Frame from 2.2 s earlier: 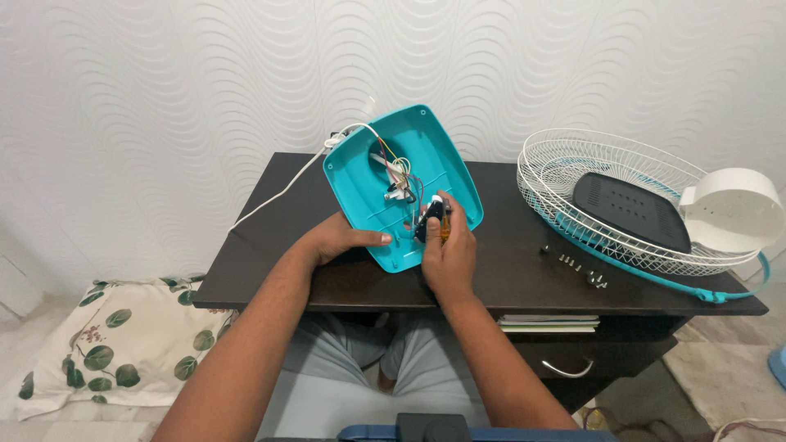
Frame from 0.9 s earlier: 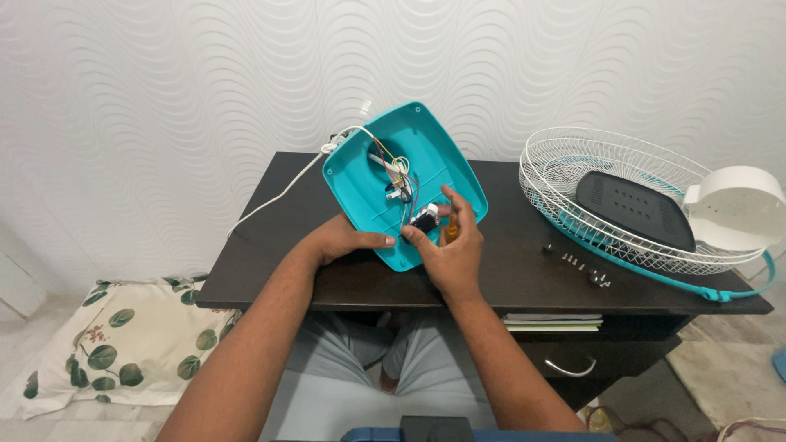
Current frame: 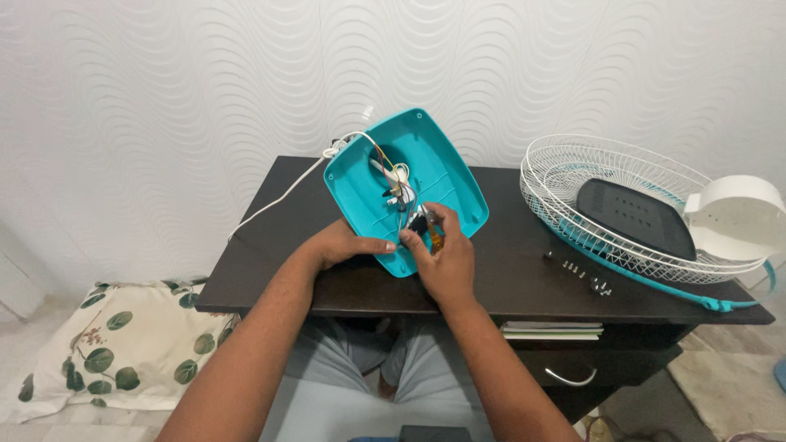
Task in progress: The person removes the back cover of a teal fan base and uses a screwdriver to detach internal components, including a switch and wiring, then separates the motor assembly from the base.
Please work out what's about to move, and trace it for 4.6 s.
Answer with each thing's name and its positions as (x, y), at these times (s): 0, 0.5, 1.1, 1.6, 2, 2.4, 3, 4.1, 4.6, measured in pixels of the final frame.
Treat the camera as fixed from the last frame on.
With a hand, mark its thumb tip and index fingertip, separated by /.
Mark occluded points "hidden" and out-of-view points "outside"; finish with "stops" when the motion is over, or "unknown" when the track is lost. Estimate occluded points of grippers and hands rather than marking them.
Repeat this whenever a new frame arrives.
yellow-handled screwdriver: (435, 237) (432, 240) (423, 240) (461, 233) (463, 210) (420, 79) hidden (424, 228) (420, 242)
black switch with white buttons: (419, 223) (419, 228) (420, 226) (455, 214) (461, 184) (394, 69) (312, 214) stops
left hand: (390, 249)/(394, 219) (388, 249)/(393, 223) (389, 251)/(393, 220) (389, 250)/(394, 222) (391, 253)/(395, 218) (392, 254)/(393, 219) (391, 247)/(392, 216) (384, 223)/(378, 212) (379, 216)/(364, 203)
right hand: (402, 233)/(430, 208) (395, 240)/(433, 205) (395, 241)/(427, 206) (429, 218)/(469, 202) (433, 188)/(474, 161) (399, 79)/(413, 68) (425, 217)/(419, 196) (415, 225)/(417, 208) (405, 233)/(409, 230)

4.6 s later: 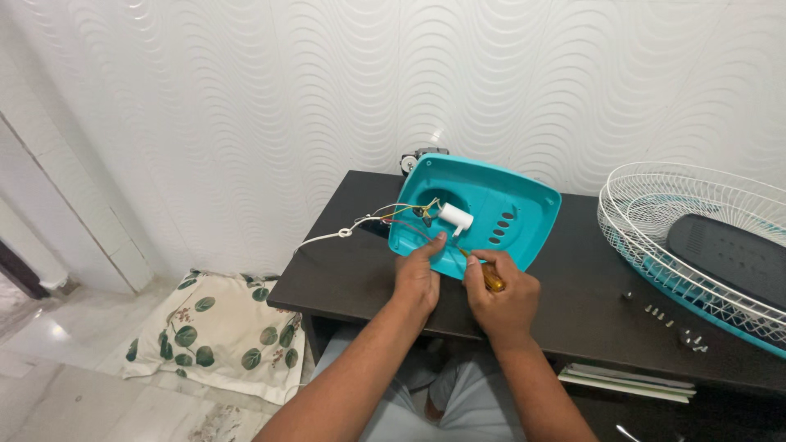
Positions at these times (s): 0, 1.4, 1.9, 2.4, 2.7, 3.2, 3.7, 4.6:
yellow-handled screwdriver: (485, 270) (490, 270) (487, 267) (471, 249) (482, 259) (482, 262) (479, 265) (473, 275)
right hand: (471, 259)/(475, 256) (478, 256)/(482, 259) (472, 254)/(477, 265) (468, 258)/(478, 260) (472, 258)/(487, 270) (469, 255)/(483, 262) (465, 258)/(481, 264) (453, 268)/(466, 262)

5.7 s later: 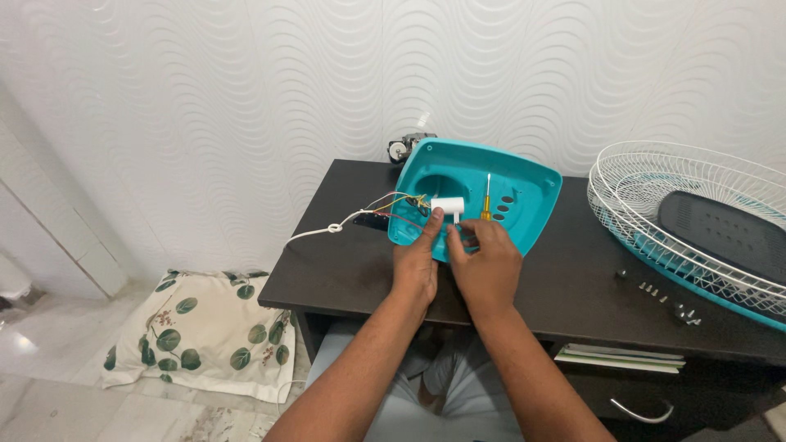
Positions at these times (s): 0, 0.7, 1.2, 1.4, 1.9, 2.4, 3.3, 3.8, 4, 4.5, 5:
yellow-handled screwdriver: (486, 206) (483, 206) (496, 211) (498, 211) (512, 216) (606, 272) (756, 322) (752, 322) (755, 325) (763, 336) (615, 271)
right hand: (450, 228)/(463, 225) (454, 228)/(462, 230) (464, 230)/(471, 232) (464, 231)/(471, 234) (476, 239)/(485, 243) (570, 287)/(574, 279) (700, 333)/(711, 327) (692, 328)/(702, 325) (692, 331)/(702, 327) (692, 336)/(711, 332) (562, 277)/(583, 258)

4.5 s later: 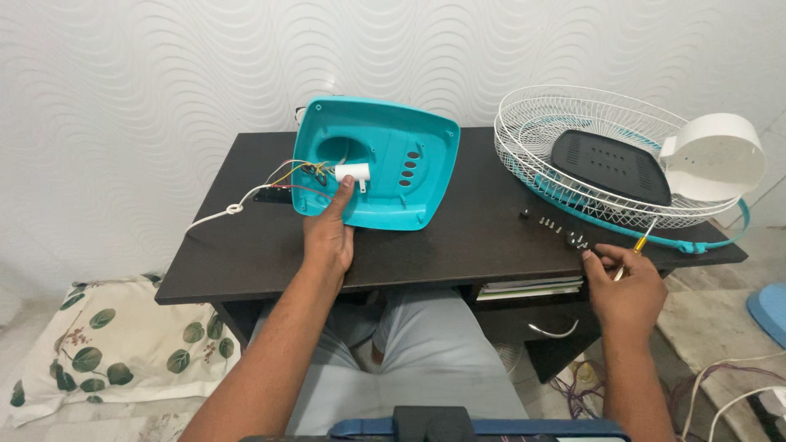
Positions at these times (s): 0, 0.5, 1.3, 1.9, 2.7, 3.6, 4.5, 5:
teal fan base with stand: (376, 163) (377, 164) (381, 164) (383, 168) (375, 180) (374, 182) (387, 180) (382, 181)
yellow-handled screwdriver: (640, 244) (514, 209) (375, 192) (395, 179) (378, 205) (463, 190) (476, 190) (464, 184)
black switch with white buttons: (273, 195) (273, 195) (273, 195) (273, 195) (280, 227) (289, 235) (283, 228) (283, 228)
white cylindrical capacitor: (352, 172) (351, 173) (329, 172) (337, 174) (318, 220) hidden (269, 254) (269, 254)
white power cord: (233, 209) (233, 209) (233, 209) (233, 209) (233, 209) (233, 209) (242, 228) (222, 266)
left hand: (352, 182)/(334, 172) (352, 184)/(334, 170) (355, 190)/(342, 177) (351, 204)/(356, 201) (307, 211)/(276, 197) (296, 237)/(295, 229) (258, 232)/(248, 217) (247, 269)/(228, 263)
right hand: (588, 256)/(603, 250) (470, 223)/(485, 202) (368, 226)/(355, 183) (370, 203)/(380, 174) (352, 236)/(361, 205) (440, 179)/(454, 160) (446, 189)/(464, 166) (426, 193)/(444, 162)

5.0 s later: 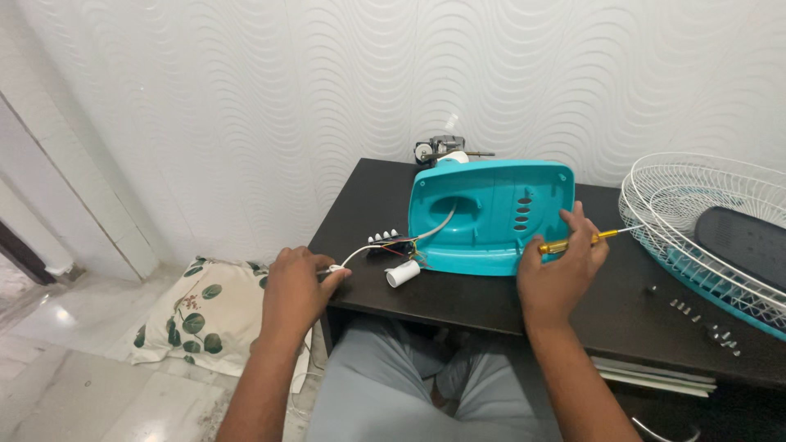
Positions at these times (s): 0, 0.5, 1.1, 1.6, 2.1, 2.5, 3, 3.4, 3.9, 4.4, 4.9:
teal fan base with stand: (491, 219) (489, 214) (489, 214) (476, 218) (419, 228) (391, 225) (385, 217) (406, 206) (402, 220) (394, 210) (375, 194)
yellow-handled screwdriver: (582, 241) (576, 239) (580, 241) (579, 244) (544, 238) (480, 268) (535, 232) (548, 239) (560, 238) (577, 211) (624, 215)
black switch with white buttons: (392, 243) (392, 243) (401, 239) (393, 244) (357, 239) (339, 211) (341, 213) (344, 215) (348, 220) (348, 220) hidden
white power cord: (335, 268) (399, 315) (339, 283) stops
metal fan motor: (441, 149) (441, 149) (441, 149) (441, 149) (441, 149) (441, 149) (441, 149) (441, 149) (441, 149) (530, 188) (556, 208)
left hand: (348, 274)/(332, 264) (412, 289)/(383, 293) (423, 240)/(418, 230) (401, 236)/(402, 220) (358, 233)/(359, 211) (350, 213)/(352, 195) (334, 174)/(331, 168) (412, 197)/(389, 173) (443, 291)/(401, 230) (404, 290)/(395, 261) (378, 224)/(359, 236)
right hand: (536, 241)/(564, 213) (534, 238)/(565, 212) (537, 236)/(568, 215) (545, 234)/(568, 226) (493, 261)/(510, 235) (447, 299)/(454, 271) (499, 240)/(498, 227) (506, 243)/(523, 225) (523, 246)/(549, 230) (548, 224)/(559, 210) (589, 218)/(597, 201)

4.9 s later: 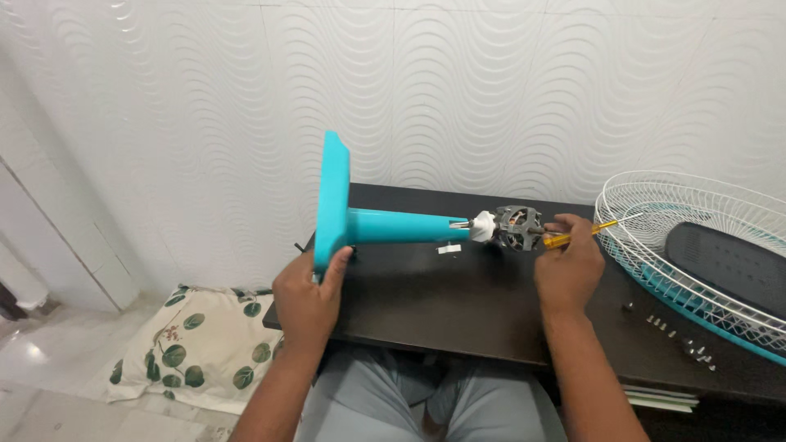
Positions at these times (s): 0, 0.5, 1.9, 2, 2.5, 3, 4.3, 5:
teal fan base with stand: (346, 219) (325, 205) (334, 196) (333, 195) (324, 206) stops
yellow-handled screwdriver: (583, 232) (599, 217) hidden hidden hidden hidden hidden hidden
metal fan motor: (518, 228) (526, 269) (522, 273) (521, 274) (515, 265) (518, 253) stops
left hand: (347, 250)/(329, 262) (306, 199)/(272, 181) (412, 272)/(447, 231) (417, 281)/(445, 233) (431, 277)/(437, 235) (431, 271)/(437, 226) (421, 271)/(439, 251) (418, 274)/(439, 244)
right hand: (553, 236)/(559, 219) (566, 213)/(575, 189) (538, 219)/(537, 213) (545, 215)/(541, 212) (539, 229)/(551, 242) (547, 230)/(545, 263) (438, 251)/(459, 251) (444, 260)/(451, 247)

